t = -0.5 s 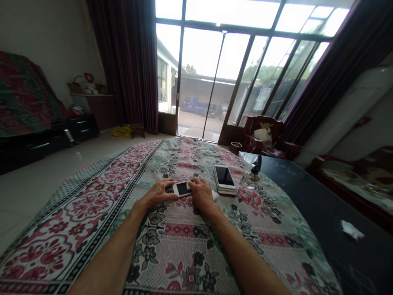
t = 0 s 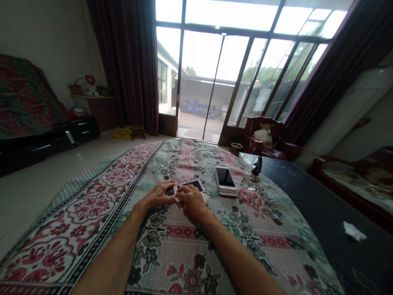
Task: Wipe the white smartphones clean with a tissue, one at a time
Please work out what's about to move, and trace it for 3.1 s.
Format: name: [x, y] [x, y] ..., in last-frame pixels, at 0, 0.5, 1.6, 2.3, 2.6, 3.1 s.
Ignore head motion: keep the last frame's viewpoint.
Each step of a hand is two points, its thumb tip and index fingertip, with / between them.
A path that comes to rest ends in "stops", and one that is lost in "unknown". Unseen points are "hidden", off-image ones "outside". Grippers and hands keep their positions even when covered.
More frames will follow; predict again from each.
white smartphone: [188, 188] [187, 189] [184, 188] [181, 186] [179, 182] [182, 185]
white tissue: [178, 197] [194, 187] [194, 187] [196, 182] [192, 180] [196, 181]
left hand: [175, 200]/[178, 187] [180, 200]/[179, 184] [183, 197]/[189, 189] [182, 194]/[188, 182] [182, 191]/[186, 179] [184, 194]/[189, 181]
right hand: [180, 201]/[175, 200] [199, 188]/[193, 185] [200, 189]/[194, 185] [201, 184]/[196, 180] [196, 183]/[190, 183] [199, 182]/[193, 181]

